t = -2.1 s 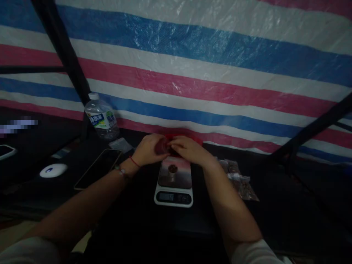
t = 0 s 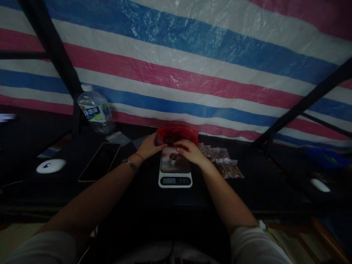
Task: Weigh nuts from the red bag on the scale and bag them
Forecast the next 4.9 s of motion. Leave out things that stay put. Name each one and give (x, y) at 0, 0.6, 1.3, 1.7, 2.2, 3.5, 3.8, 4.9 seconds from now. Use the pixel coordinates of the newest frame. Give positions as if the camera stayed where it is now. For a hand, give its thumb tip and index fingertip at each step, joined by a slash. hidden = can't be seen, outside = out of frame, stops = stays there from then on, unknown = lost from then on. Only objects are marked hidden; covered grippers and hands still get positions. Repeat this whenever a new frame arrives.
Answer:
small clear measuring cup: (173, 158) (176, 158) (183, 150) (185, 147) (183, 145) (181, 148) (177, 157) (174, 160)
small clear plastic container: (159, 140) (159, 143) (159, 146) (158, 149) (164, 148) (165, 145) (151, 133) hidden
left hand: (167, 145)/(162, 135) (166, 147)/(162, 141) (165, 155)/(166, 143) (160, 159)/(166, 143) (169, 157)/(171, 140) (170, 150)/(172, 136) (156, 136)/(151, 126) (162, 148)/(167, 141)
right hand: (176, 149)/(172, 145) (174, 165)/(172, 158) (179, 155)/(178, 147) (182, 151)/(182, 142) (179, 150)/(184, 142) (179, 153)/(179, 137) (175, 161)/(173, 149) (176, 143)/(171, 141)

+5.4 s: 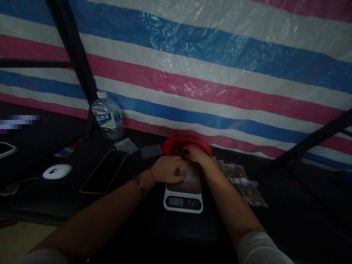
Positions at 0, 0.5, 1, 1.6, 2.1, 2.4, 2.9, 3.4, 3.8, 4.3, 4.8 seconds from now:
small clear measuring cup: (182, 172) (173, 153) stops
left hand: (185, 178)/(186, 168) (176, 157)/(174, 150) (178, 153)/(176, 148) (177, 153)/(175, 150) stops
right hand: (185, 155)/(181, 154) (183, 149)/(180, 146) (176, 147)/(174, 146) (184, 145)/(174, 140) (179, 155)/(175, 154) (183, 153)/(179, 152) (177, 149)/(172, 146) (182, 145)/(175, 143) (190, 149)/(186, 151) (180, 155)/(175, 152) (182, 149)/(178, 150)

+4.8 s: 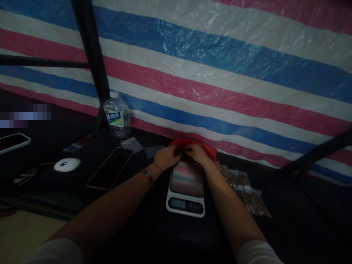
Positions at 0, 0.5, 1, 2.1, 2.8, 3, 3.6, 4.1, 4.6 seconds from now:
small clear measuring cup: (177, 152) (177, 152) (177, 151) (184, 154) (186, 156) (187, 154) (188, 155) (190, 152) (192, 151)
left hand: (181, 155)/(176, 152) (180, 154)/(177, 150) (180, 154)/(176, 150) (178, 154)/(176, 143) (177, 153)/(175, 146) (177, 153)/(176, 147) (179, 156)/(178, 149) (171, 158)/(177, 155) (173, 156)/(172, 157)
right hand: (186, 152)/(182, 152) (182, 151)/(177, 147) (185, 149)/(180, 147) (184, 160)/(181, 156) (187, 158)/(183, 155) (189, 153)/(183, 151) (188, 155)/(183, 150) (186, 155)/(185, 152) (189, 155)/(186, 149)

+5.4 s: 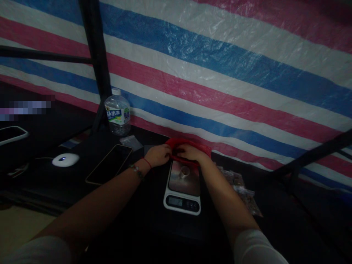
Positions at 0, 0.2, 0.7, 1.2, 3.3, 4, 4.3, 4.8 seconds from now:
small clear measuring cup: (185, 174) (185, 174) (185, 174) (179, 160) (172, 153) (173, 153) (175, 154) (176, 154)
left hand: (168, 155)/(171, 157) (168, 156)/(171, 157) (178, 164)/(180, 159) (182, 164)/(179, 160) (177, 154)/(170, 152) (178, 156)/(172, 153) (179, 158)/(175, 154) (181, 158)/(176, 154)
right hand: (178, 155)/(173, 154) (175, 156)/(172, 155) (181, 153)/(177, 153) (184, 152)/(180, 150) (187, 162)/(183, 158) (186, 157)/(183, 157) (187, 154)/(183, 154) (179, 151)/(176, 150)

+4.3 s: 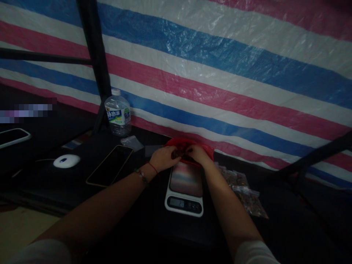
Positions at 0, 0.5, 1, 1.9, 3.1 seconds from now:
left hand: (180, 158)/(176, 153) (182, 157)/(177, 154) (183, 157)/(177, 154) (176, 151)/(175, 142) (180, 156)/(175, 153)
right hand: (189, 154)/(185, 154) (180, 150)/(177, 150) (181, 151)/(176, 150) (182, 156)/(178, 156) (182, 151)/(175, 149)

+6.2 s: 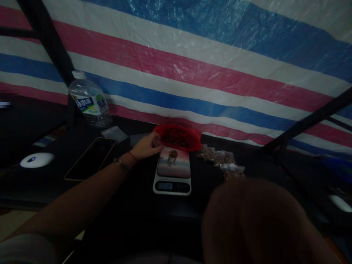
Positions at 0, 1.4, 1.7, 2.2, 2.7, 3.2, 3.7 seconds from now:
small clear measuring cup: (173, 157) (173, 155) (176, 154) (172, 138) (168, 138) (173, 139) (175, 137)
left hand: (163, 147)/(161, 139) (166, 146)/(165, 133) (166, 147)/(164, 136) (168, 150)/(167, 141) (167, 149)/(166, 139) (166, 146)/(165, 139) (155, 139)/(160, 127)

